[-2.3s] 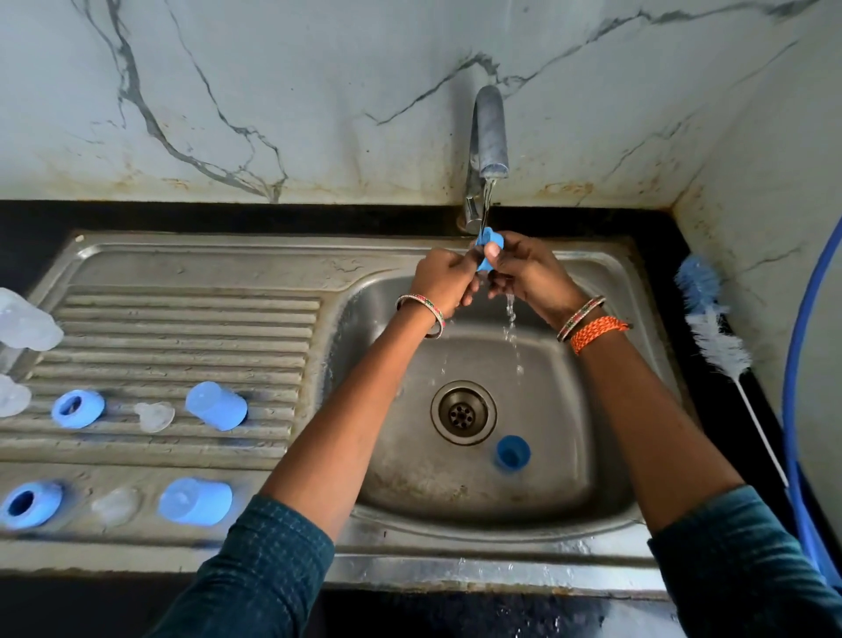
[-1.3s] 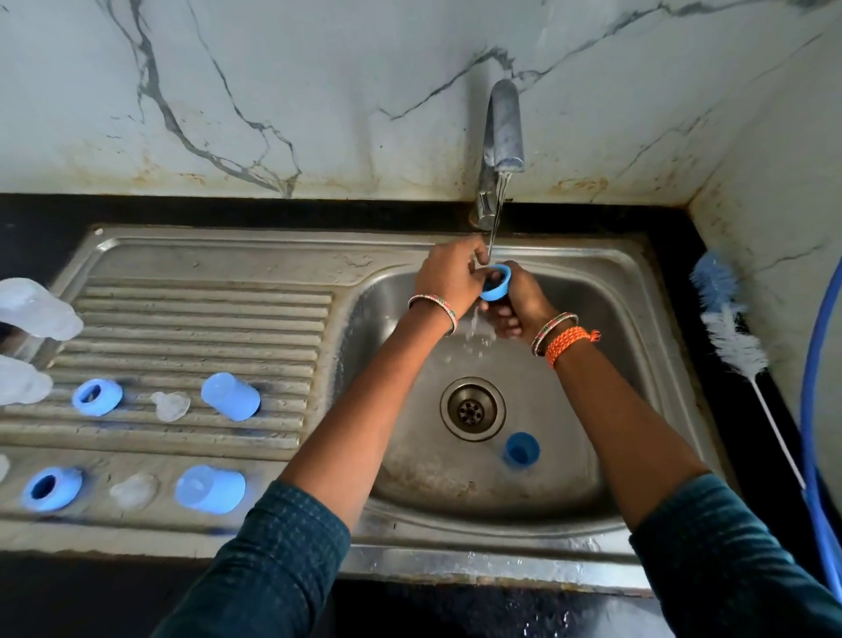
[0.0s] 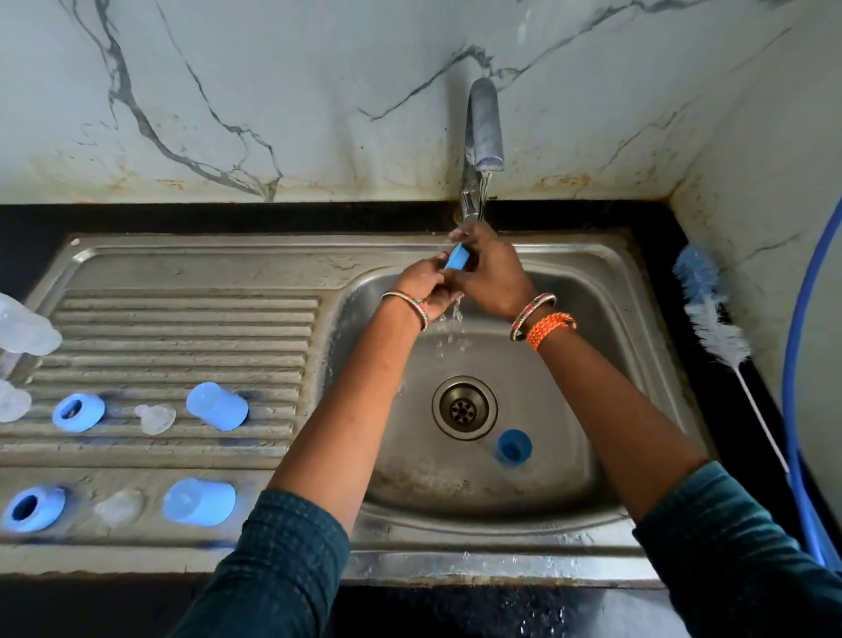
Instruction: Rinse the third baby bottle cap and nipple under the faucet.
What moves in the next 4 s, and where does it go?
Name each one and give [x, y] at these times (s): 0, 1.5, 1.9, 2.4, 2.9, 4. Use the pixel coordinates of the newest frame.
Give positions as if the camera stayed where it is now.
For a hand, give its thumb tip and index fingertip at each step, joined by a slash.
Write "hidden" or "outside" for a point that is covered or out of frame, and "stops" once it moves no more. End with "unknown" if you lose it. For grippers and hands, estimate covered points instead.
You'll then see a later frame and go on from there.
blue bottle screw ring: [458, 258] [486, 242] [424, 361] [227, 304] [107, 347] [110, 349]
clear bottle nipple: hidden [393, 386] [393, 386] [393, 386] hidden [381, 324]
left hand: [448, 265]/[460, 258] [415, 309]/[438, 304] [361, 329]/[369, 333] [110, 327]/[126, 323] [17, 352]/[22, 346] [362, 323]/[372, 318]
right hand: [441, 272]/[448, 243] [489, 212]/[465, 229] [406, 327]/[415, 334] [188, 307]/[232, 301] [102, 371]/[99, 338] [402, 364]/[403, 350]

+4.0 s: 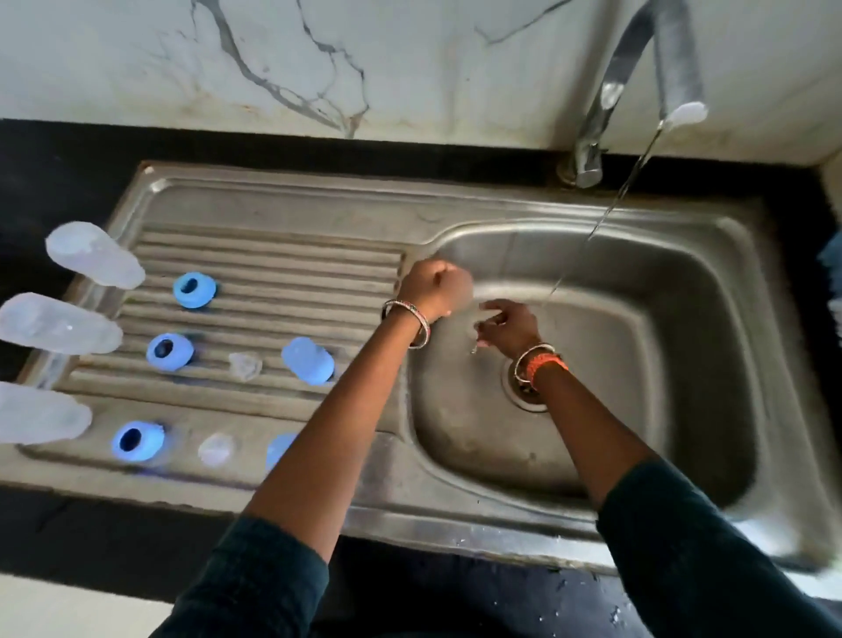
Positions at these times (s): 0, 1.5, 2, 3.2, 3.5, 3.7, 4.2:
clear bottle nipple: [457, 284] [562, 238] [573, 225] [574, 226] [583, 219] [571, 219] [585, 209]
left hand: [452, 285]/[461, 280] [567, 221]/[582, 244] [602, 242]/[602, 218] [582, 215]/[589, 236] [586, 201]/[588, 248] [572, 210]/[573, 245] [591, 249]/[611, 238]
right hand: [480, 330]/[480, 314] [591, 189]/[580, 242] [599, 186]/[598, 227] [591, 204]/[584, 237] [620, 183]/[621, 239] [599, 202]/[581, 231] [591, 220]/[589, 229]

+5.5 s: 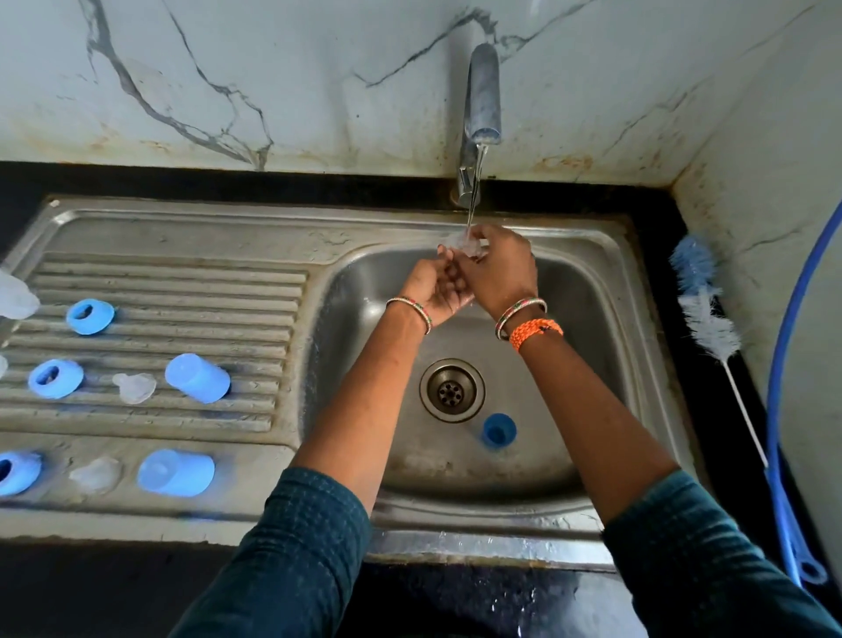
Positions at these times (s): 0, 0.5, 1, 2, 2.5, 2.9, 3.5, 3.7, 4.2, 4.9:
clear bottle nipple: [470, 246] [458, 274] [448, 279] [467, 242] [466, 244] [448, 272] [458, 265] [455, 261] [465, 256] [444, 291]
left hand: [446, 255]/[462, 257] [412, 285]/[422, 284] [430, 283]/[447, 279] [420, 288]/[439, 284] [425, 282]/[443, 280] [442, 265]/[455, 262] [421, 222]/[459, 257] [443, 232]/[468, 258] [446, 247]/[437, 239] [423, 286]/[433, 282]
right hand: [453, 244]/[470, 232] [453, 276]/[459, 264] [450, 269]/[448, 278] [459, 257]/[460, 247] [457, 265]/[458, 247] [445, 285]/[443, 283] [460, 253]/[451, 275] [453, 265]/[454, 254] [457, 264]/[464, 244] [444, 298]/[450, 277]

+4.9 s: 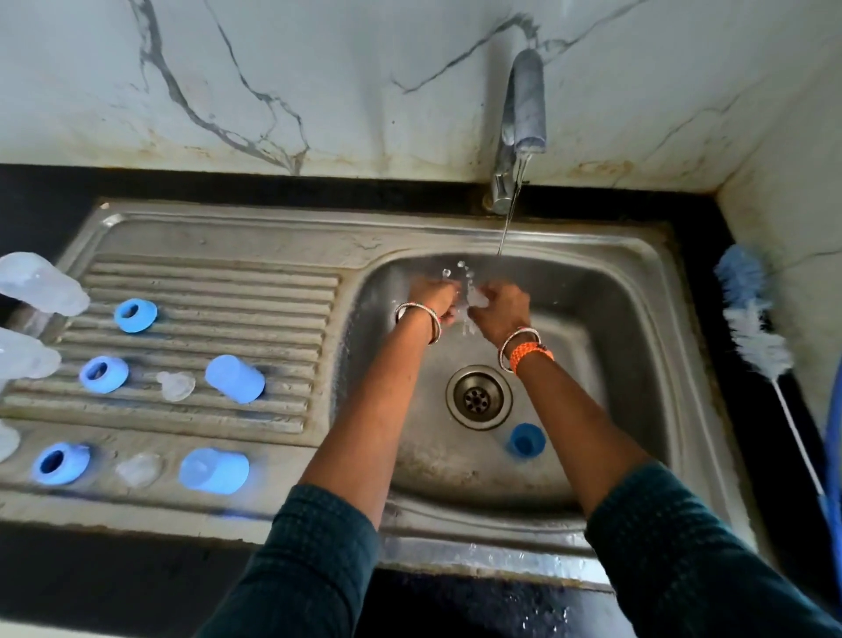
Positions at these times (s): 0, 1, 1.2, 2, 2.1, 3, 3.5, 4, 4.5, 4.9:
clear bottle nipple: [475, 297] [487, 298] [488, 299] [488, 263] [484, 260] [490, 266] [498, 270] [330, 280] [203, 326] [193, 328]
left hand: [454, 292]/[465, 288] [448, 295]/[464, 290] [444, 299]/[460, 295] [471, 255]/[485, 271] [475, 242]/[494, 260] [481, 278]/[488, 263] [483, 266]/[484, 263] [327, 269]/[329, 258] [198, 319]/[199, 318] [196, 318]/[187, 311]
right hand: [474, 304]/[481, 283] [481, 305]/[482, 286] [482, 303]/[486, 283] [490, 246]/[480, 256] [485, 247]/[472, 262] [485, 269]/[486, 268] [502, 262]/[492, 273] [366, 275]/[352, 275] [251, 281]/[251, 286] [281, 288]/[273, 296]

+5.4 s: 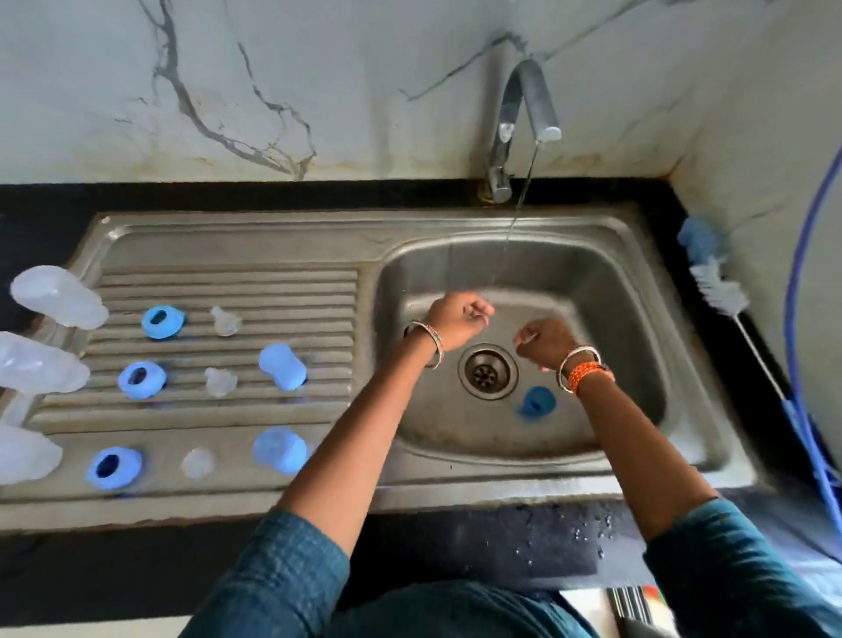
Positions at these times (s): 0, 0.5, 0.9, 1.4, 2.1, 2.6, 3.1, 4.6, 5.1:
blue bottle cap: [537, 403] [519, 321] [497, 225] [507, 222] [522, 212] [518, 212] [515, 215] [508, 232] [511, 235]
left hand: [478, 321]/[486, 316] [503, 304]/[509, 313] [490, 211]/[511, 211] [497, 205]/[516, 210] [510, 216]/[522, 212] [500, 225]/[519, 222] [491, 217]/[496, 201] [482, 226]/[514, 228] [498, 239]/[523, 228]
right hand: [519, 350]/[518, 347] [518, 304]/[513, 308] [506, 190]/[491, 216] [509, 187]/[499, 211] [504, 246]/[500, 223] [509, 245]/[499, 206] [513, 245]/[516, 227] [545, 237]/[519, 225] [494, 238]/[496, 244]

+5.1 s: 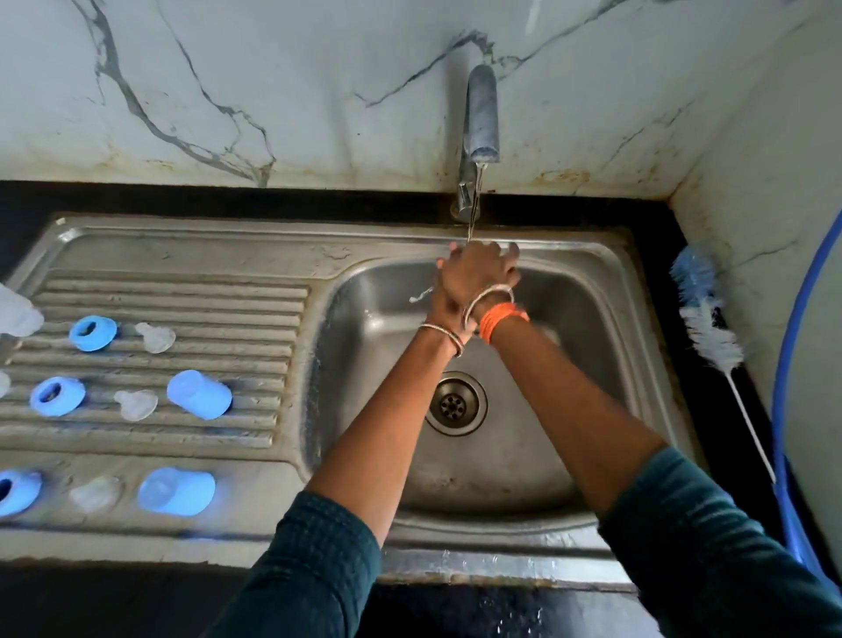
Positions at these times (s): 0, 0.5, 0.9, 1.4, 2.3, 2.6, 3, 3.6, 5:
blue bottle cap: [469, 261] [474, 264] [446, 273] [452, 270] [460, 261] [459, 265] [458, 291] [457, 264] [451, 257]
left hand: [456, 263]/[483, 253] [431, 278]/[447, 288] [421, 278]/[438, 276] [437, 262]/[459, 278] [438, 249]/[453, 252] [443, 246]/[465, 265] [418, 282]/[426, 282] [424, 285]/[434, 284] [417, 312]/[432, 307]
right hand: [449, 263]/[455, 268] [458, 293]/[461, 287] [449, 268]/[447, 270] [468, 245]/[451, 268] [438, 254]/[445, 277] [444, 279]/[473, 249] [446, 309]/[454, 275] [469, 254]/[427, 272] [439, 272]/[449, 243]

